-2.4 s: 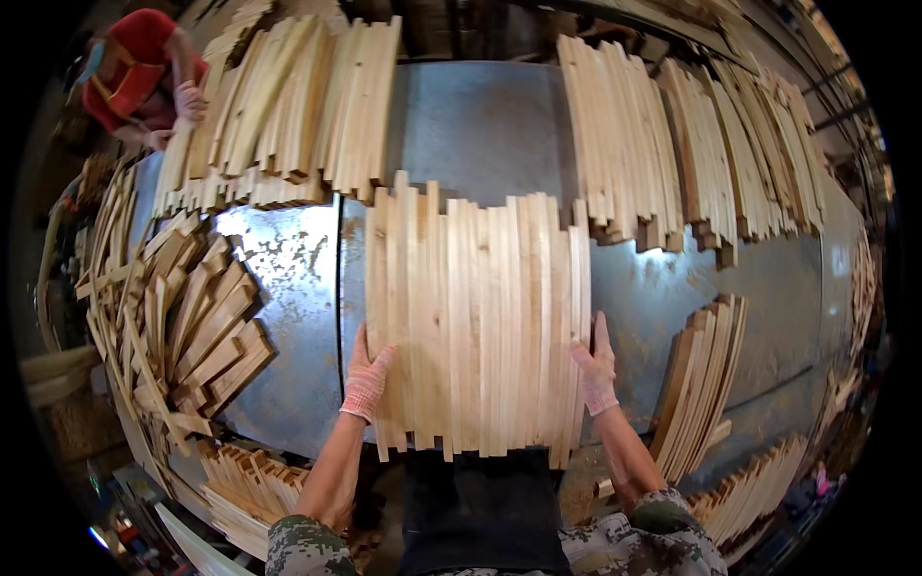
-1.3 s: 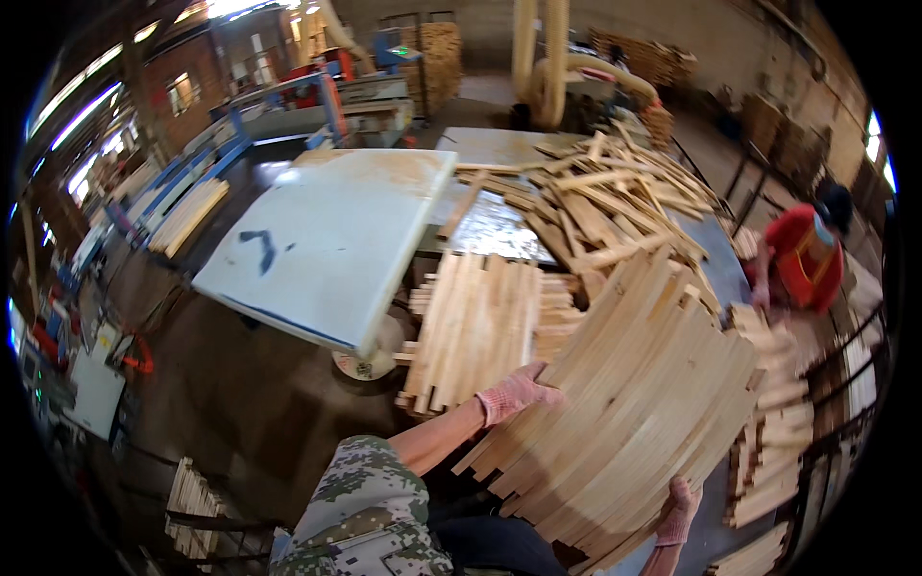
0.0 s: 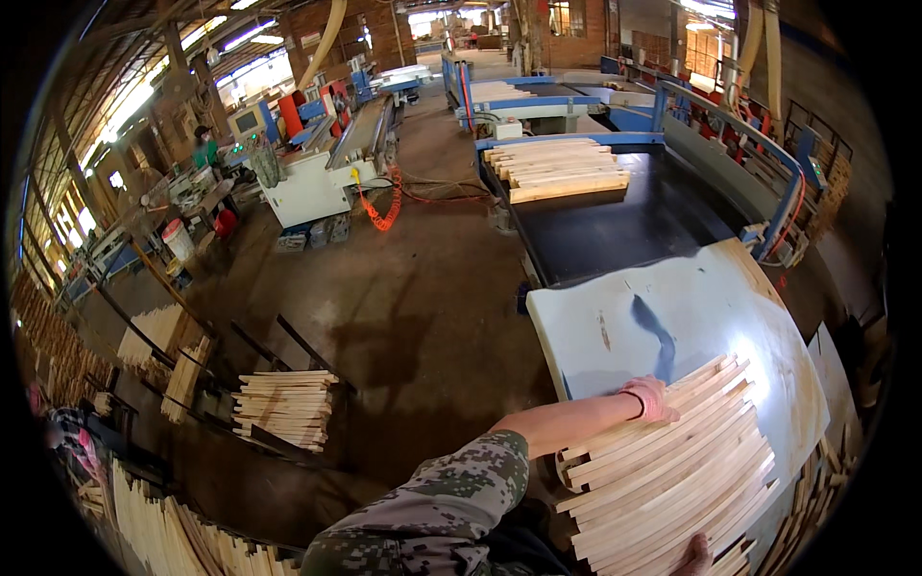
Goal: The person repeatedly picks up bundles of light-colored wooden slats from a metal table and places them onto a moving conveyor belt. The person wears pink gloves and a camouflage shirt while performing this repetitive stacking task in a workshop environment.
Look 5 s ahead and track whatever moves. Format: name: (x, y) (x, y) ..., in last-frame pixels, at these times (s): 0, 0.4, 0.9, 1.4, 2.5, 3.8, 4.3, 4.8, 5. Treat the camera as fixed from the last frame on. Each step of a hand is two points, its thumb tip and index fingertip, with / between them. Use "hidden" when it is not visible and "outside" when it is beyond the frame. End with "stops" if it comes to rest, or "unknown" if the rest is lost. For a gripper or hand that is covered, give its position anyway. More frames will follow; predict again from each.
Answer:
wide bundle of pale wooden slats: (670, 475) (661, 411) (617, 301) (605, 271) (606, 268) (697, 212) stops
pair of long wooden slats: hidden hidden hidden (626, 270) (632, 331) stops
left hand: (673, 418)/(658, 381) (654, 330)/(642, 295) (606, 229)/(600, 206) (590, 208)/(586, 189) (589, 213)/(587, 195) (479, 211)/(489, 227) (490, 276)/(493, 291) (498, 331)/(497, 330) (498, 349)/(495, 347)
right hand: (693, 548)/(697, 535) (702, 427)/(701, 427) (646, 288)/(653, 295) (625, 259)/(636, 275) (629, 275)/(650, 289) (577, 299)/(594, 311) (508, 314)/(519, 322) (418, 399)/(416, 401) (405, 410)/(404, 410)

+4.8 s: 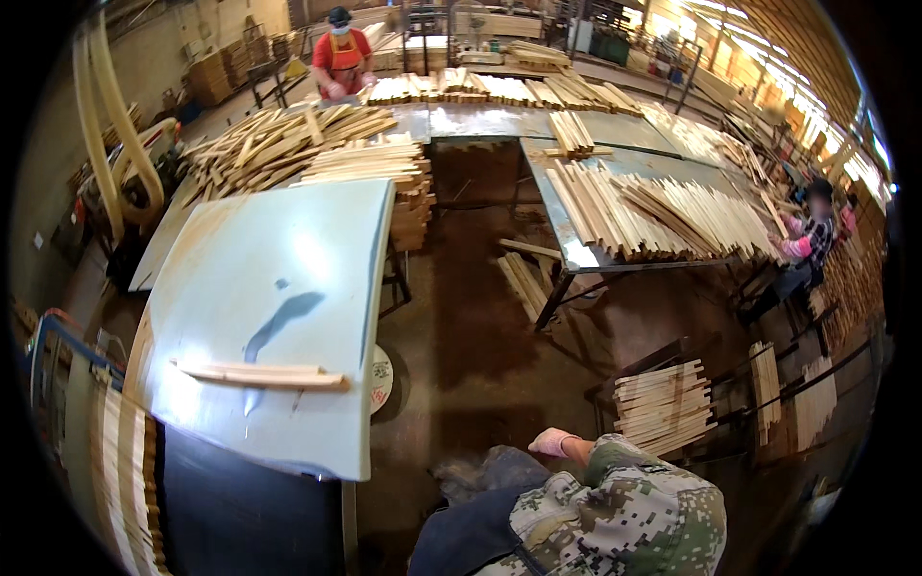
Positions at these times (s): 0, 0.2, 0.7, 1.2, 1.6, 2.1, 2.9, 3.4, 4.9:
left hand: (419, 522)/(419, 527) (423, 495)/(427, 503) (425, 405)/(430, 416) (441, 353)/(430, 372) (461, 247)/(460, 259) (478, 173)/(475, 184) (458, 137)/(457, 145) (466, 126)/(463, 137) (443, 91)/(438, 94)
right hand: (532, 449)/(536, 451) (548, 433)/(549, 436) (560, 367)/(561, 376) (575, 355)/(581, 355) (556, 296)/(554, 303) (536, 213)/(537, 217) (503, 158)/(507, 165) (490, 107)/(498, 107) (475, 95)/(481, 95)

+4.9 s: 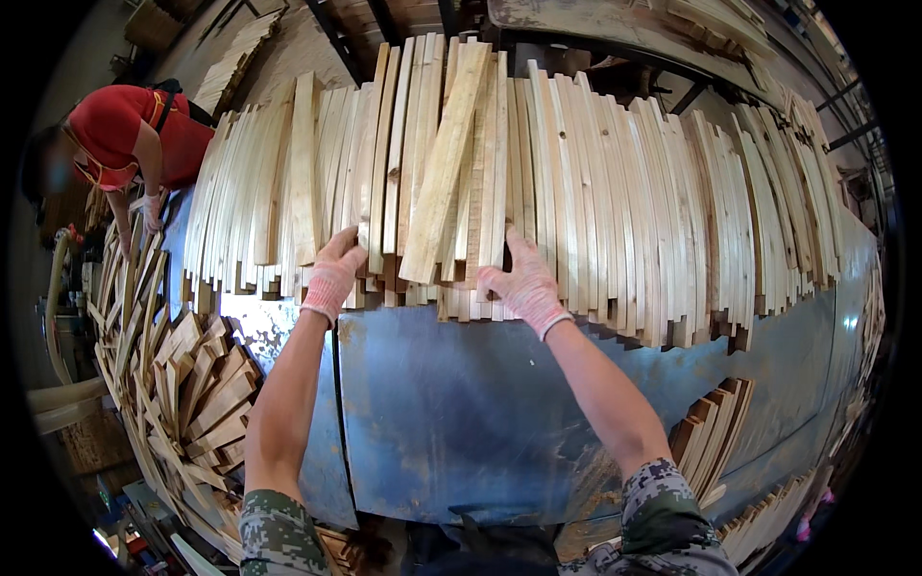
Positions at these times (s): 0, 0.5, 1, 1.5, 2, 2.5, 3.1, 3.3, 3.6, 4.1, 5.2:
wide yellowish wooden slat: (445, 161) (435, 176) (473, 255) (556, 344) (663, 480) (652, 501) (650, 476) (655, 472) (668, 475) stops
narrow bundle of wooden slats: (432, 166) (427, 174) (461, 244) (471, 250) (471, 250) (471, 250) (471, 250) (471, 250) (471, 250) (471, 250) (450, 242)
left hand: (362, 247)/(355, 229) (397, 252)/(376, 255) (430, 349)/(390, 316) (512, 453)/(502, 418) (493, 509)/(494, 477) (476, 514)/(474, 488) unknown
right hand: (481, 270)/(511, 226) (472, 259)/(507, 247) (506, 340)/(539, 306) (519, 425)/(548, 387) (625, 509)/(638, 503) (632, 552)/(636, 560) (647, 535)/(644, 534) (654, 532)/(653, 535) (615, 521)/(634, 512) (626, 477)/(646, 462) (524, 294)/(546, 256)

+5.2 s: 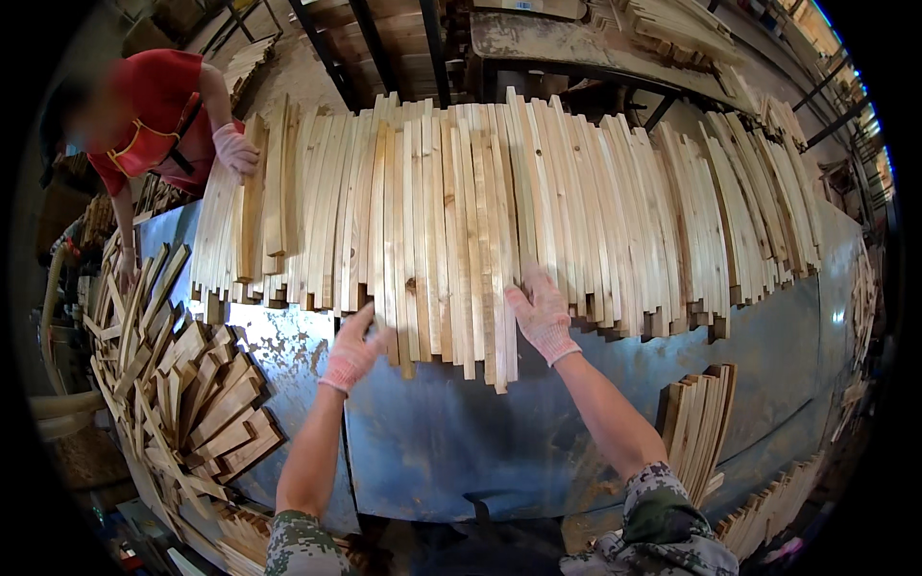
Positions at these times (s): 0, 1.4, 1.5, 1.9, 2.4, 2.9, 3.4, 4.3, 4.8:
narrow bundle of wooden slats: (442, 248) (309, 519) (285, 541) outside (281, 565) (285, 564) stops
small handful of wooden slats: hidden hidden hidden hidden hidden outside outside (221, 567) (232, 554)
left hand: (388, 327)/(365, 296) (338, 563)/(324, 540) outside/(308, 560) outside outside (281, 572)/outside outside (250, 530)/(220, 512) (365, 379)/(337, 356)
right hand: (509, 293)/(528, 259) (361, 529)/(356, 500) (328, 548)/(321, 523) (272, 570)/(266, 550) (287, 551)/(293, 530) (292, 548)/(292, 526) (295, 557)/(285, 526) (463, 484)/(483, 459) (512, 341)/(546, 308)

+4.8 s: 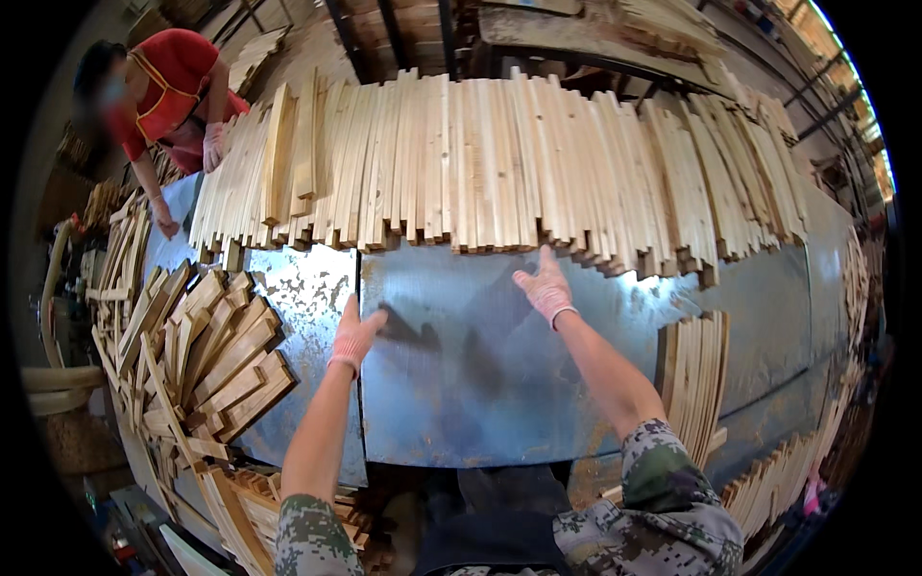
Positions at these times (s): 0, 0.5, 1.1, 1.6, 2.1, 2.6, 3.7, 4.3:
wide bundle of knotty wooden slats: (449, 163) (459, 157) (457, 176) (455, 347) (456, 377) (472, 379) (471, 380) (447, 368)
single tan wooden slat: hidden hidden (545, 168) (555, 316) (565, 316) (553, 353) (559, 362) (559, 362)
left hand: (385, 311)/(358, 294) (388, 244)/(359, 252) (391, 264)/(369, 275) (402, 455)/(382, 452) (377, 441)/(356, 425) (476, 405)/(464, 379) (533, 480)/(525, 465) (367, 399)/(342, 385)
right hand: (523, 276)/(552, 249) (508, 257)/(540, 240) (524, 276)/(540, 266) (527, 459)/(548, 438) (564, 413)/(584, 395) (534, 460)/(550, 451) (636, 450)/(650, 445) (593, 415)/(614, 391)

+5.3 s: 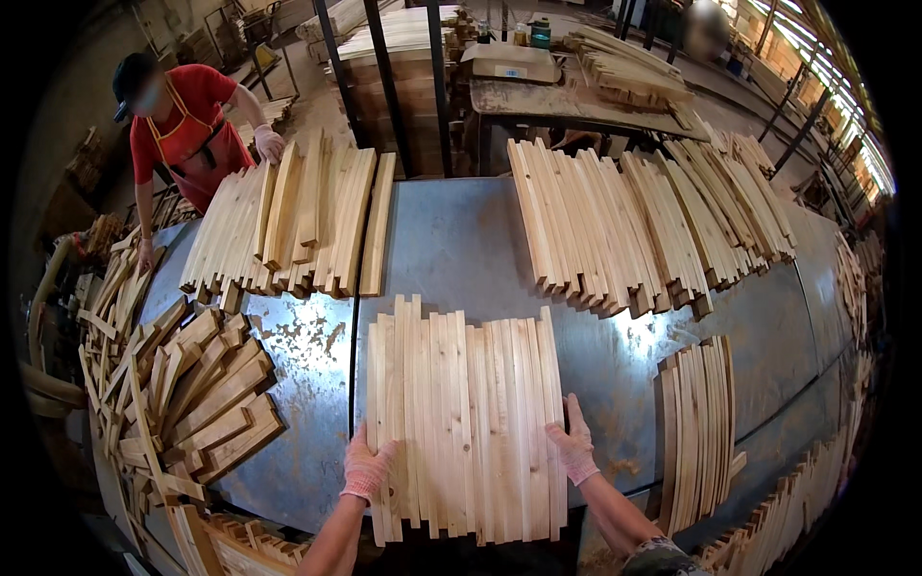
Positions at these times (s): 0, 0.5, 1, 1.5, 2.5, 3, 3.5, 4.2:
wide bundle of knotty wooden slats: (461, 425) (491, 458) (379, 500) hidden hidden hidden hidden hidden
single tan wooden slat: (553, 415) (591, 446) (503, 436) hidden hidden hidden hidden hidden
left hand: (394, 442)/(369, 424) (429, 481)/(419, 463) (324, 564)/(303, 529) unknown
right hand: (548, 426)/(569, 398) (576, 449)/(575, 432) (499, 474)/(481, 448) outside unknown

